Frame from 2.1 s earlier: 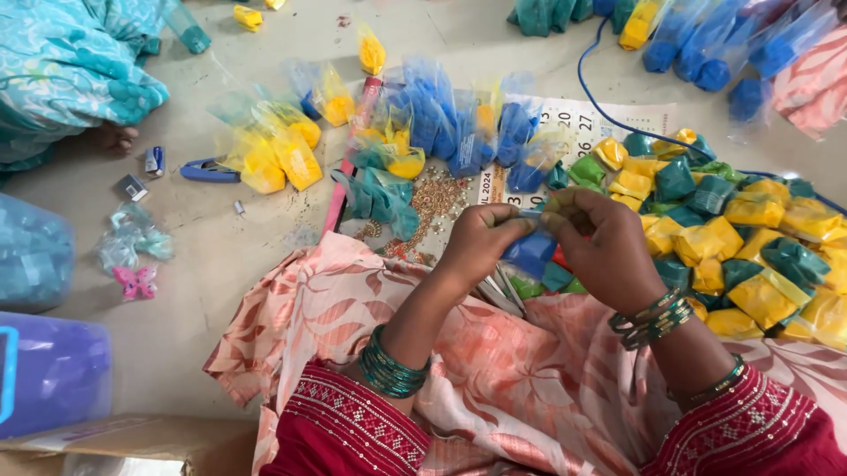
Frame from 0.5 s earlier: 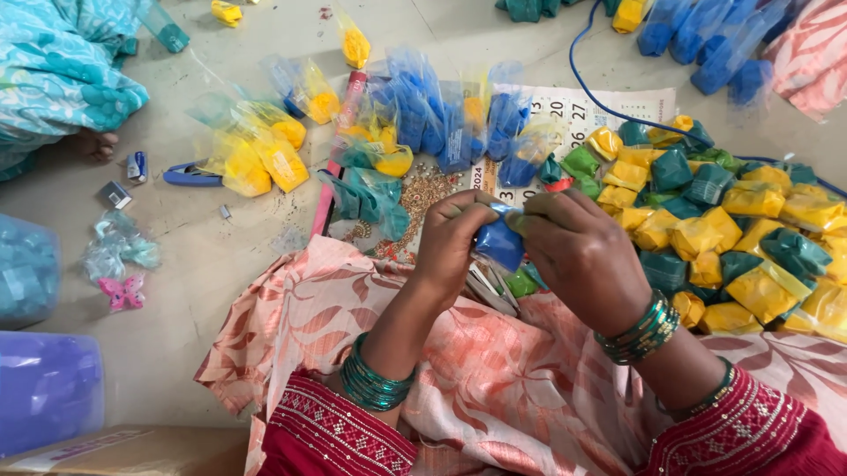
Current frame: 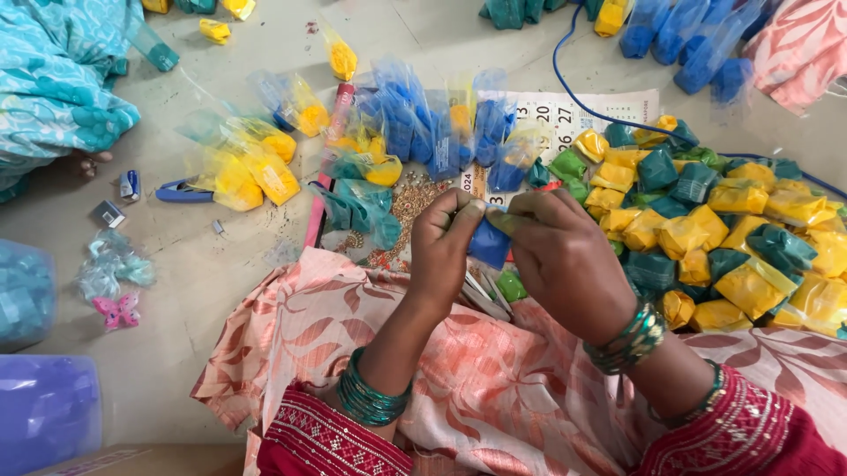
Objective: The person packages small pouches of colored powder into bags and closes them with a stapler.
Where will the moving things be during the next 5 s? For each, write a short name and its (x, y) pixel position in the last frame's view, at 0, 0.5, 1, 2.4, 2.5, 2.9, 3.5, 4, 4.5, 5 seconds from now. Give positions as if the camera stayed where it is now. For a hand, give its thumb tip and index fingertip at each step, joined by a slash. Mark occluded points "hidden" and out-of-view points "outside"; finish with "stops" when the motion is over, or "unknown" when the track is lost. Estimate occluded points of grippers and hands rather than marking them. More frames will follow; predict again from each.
blue powder pouch: (488, 242) (496, 240) (489, 215) (462, 228) (468, 232) (464, 231) (468, 214) (433, 196) (512, 217) hidden
silver and white stapler: (486, 295) (486, 295) (486, 295) (507, 258) (510, 260) (514, 258) (507, 245) (478, 258) (474, 300) (474, 300)
left hand: (479, 204)/(484, 219) (491, 207)/(486, 210) (488, 203)/(495, 188) (483, 217)/(481, 214) (488, 226)/(488, 221) (496, 228)/(494, 225) (485, 223)/(486, 219) (426, 178)/(436, 190) (487, 215)/(501, 218) (493, 228)/(501, 226)
right hand: (515, 245)/(496, 223) (516, 219)/(510, 210) (515, 209)/(519, 195) (516, 275)/(498, 243) (519, 277)/(503, 242) (512, 278)/(500, 246) (506, 251)/(495, 234) (470, 264)/(482, 229) (535, 215)/(539, 213) (733, 147)/(730, 155)

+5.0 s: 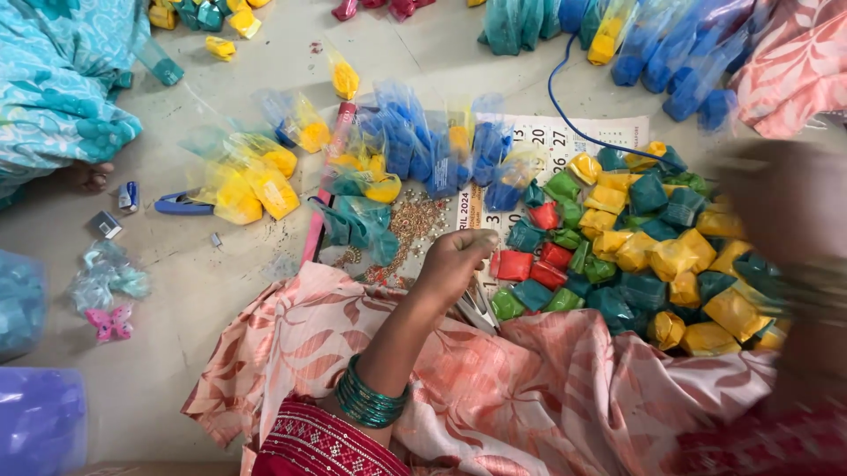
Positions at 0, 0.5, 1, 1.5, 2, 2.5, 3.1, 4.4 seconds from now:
blue powder pouch: (504, 192) (504, 192) (499, 214) (531, 232) (506, 225) (488, 217) (490, 227) (491, 234)
left hand: (493, 240)/(500, 239) (487, 239)/(491, 237) (495, 252)/(468, 189) (477, 224)/(503, 210) (477, 224)/(494, 212) (454, 209)/(477, 210) (462, 213)/(476, 214) (459, 213)/(478, 219)
right hand: (719, 169)/(716, 176) (514, 187)/(518, 154) (524, 194)/(529, 188) (578, 193)/(566, 190) (565, 197)/(549, 188) (537, 226)/(555, 183) (530, 228)/(532, 204) (538, 260)/(530, 240)

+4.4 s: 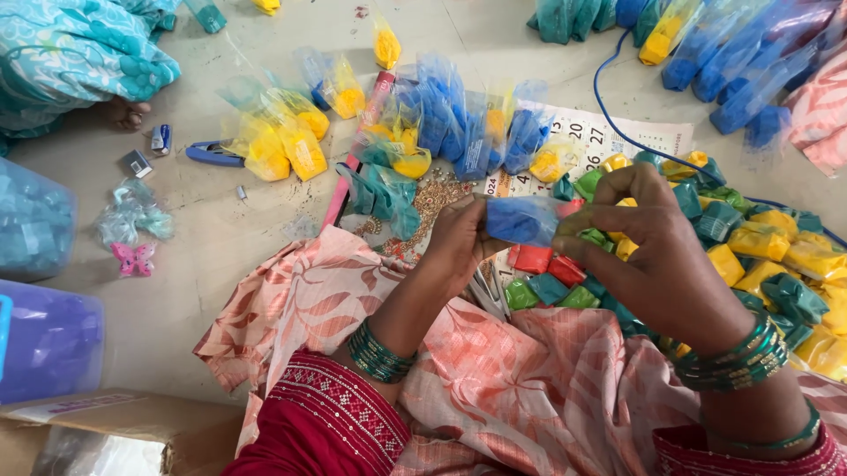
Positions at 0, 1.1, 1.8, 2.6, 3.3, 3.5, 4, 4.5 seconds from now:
blue powder pouch: (520, 221) (559, 234) (562, 225) (573, 222) (570, 233) (572, 223) (580, 210) (574, 209)
left hand: (487, 198)/(506, 206) (525, 223)/(532, 237) (517, 219)/(530, 227) (532, 243)/(541, 234) (529, 258)/(555, 245) (535, 251)/(557, 235) (546, 248)/(547, 236) (557, 240)/(547, 229)
right hand: (570, 248)/(565, 227) (590, 209)/(595, 192) (612, 206)/(622, 195) (639, 208)/(650, 193) (652, 236)/(659, 209) (639, 210)/(659, 167) (563, 249)/(561, 218) (556, 250)/(554, 248)

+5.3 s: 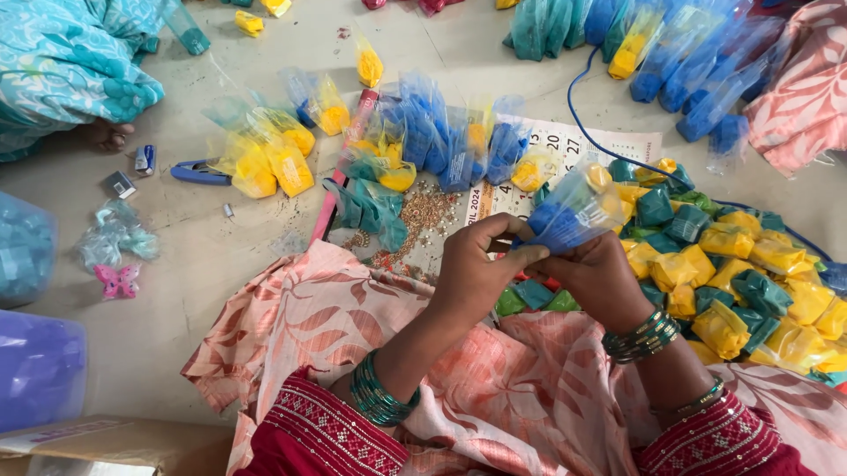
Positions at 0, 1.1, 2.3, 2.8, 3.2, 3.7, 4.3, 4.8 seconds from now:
blue powder pouch: (565, 222) (545, 223) (529, 219) (534, 252) (536, 252) (537, 252) (530, 252) (525, 277)
left hand: (542, 253)/(534, 243) (522, 244)/(518, 235) (517, 218)/(508, 210) (524, 231)/(521, 221) (523, 230)/(523, 224) (524, 231)/(524, 225) (518, 224)/(516, 222) (521, 228)/(524, 219)
right hand: (538, 261)/(531, 255) (630, 209)/(625, 188) (536, 256)/(559, 224) (547, 226)/(555, 208) (570, 204)/(583, 177) (558, 219)/(561, 208) (544, 235)/(542, 214) (547, 235)/(548, 237)

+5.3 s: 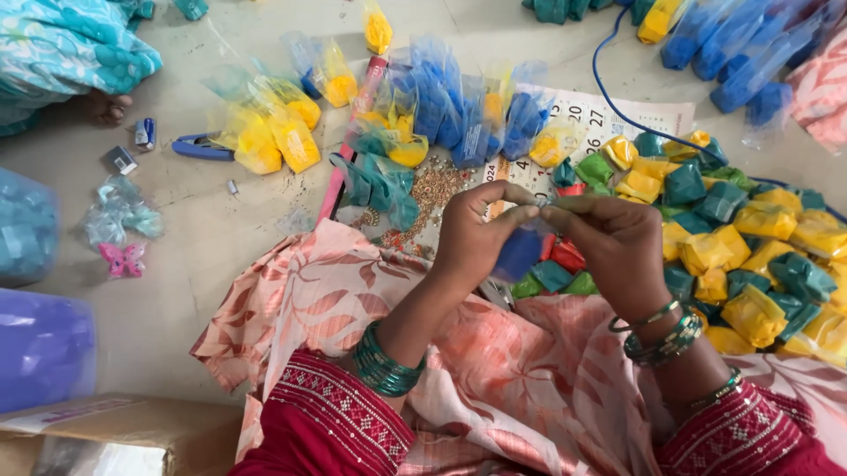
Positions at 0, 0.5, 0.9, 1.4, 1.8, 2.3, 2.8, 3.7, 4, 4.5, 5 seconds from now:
blue powder pouch: (519, 251) (539, 220) (523, 236) (524, 247) (527, 232) (536, 254) (531, 242) (530, 240) (530, 240) (521, 254) (513, 242)
left hand: (533, 212)/(530, 207) (533, 213)/(533, 210) (528, 210)/(526, 206) (530, 209)/(529, 207) (528, 208)/(526, 204) (531, 205)/(538, 193) (517, 200)/(531, 204) (526, 207)/(518, 184) (531, 208)/(527, 184) (513, 209)/(527, 203) (519, 203)/(513, 183)
right hand: (559, 216)/(555, 206) (560, 216)/(560, 207) (552, 213)/(546, 209) (549, 214)/(546, 217) (551, 213)/(548, 214) (557, 210)/(550, 204) (564, 216)/(568, 178) (572, 208)/(554, 199) (553, 219)/(548, 205) (552, 229)/(538, 212) (533, 212)/(531, 201)

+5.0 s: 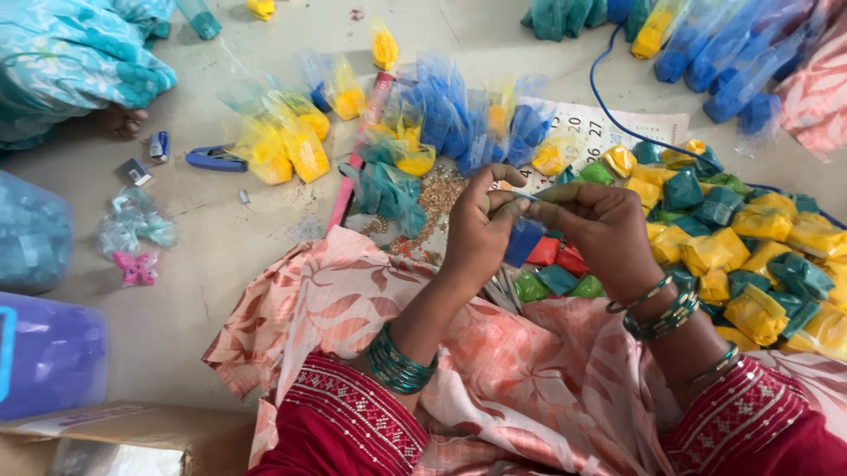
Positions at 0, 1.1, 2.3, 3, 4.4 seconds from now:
blue powder pouch: (523, 239) (498, 236) (492, 235) (504, 216) (547, 261)
left hand: (527, 201)/(522, 183) (466, 183)/(458, 167) (465, 180)/(467, 170) (464, 186)/(468, 176) (557, 223)/(562, 232)
right hand: (542, 210)/(539, 200) (511, 217)/(514, 214) (504, 226)/(506, 222) (508, 220)/(509, 218) (578, 222)/(572, 221)

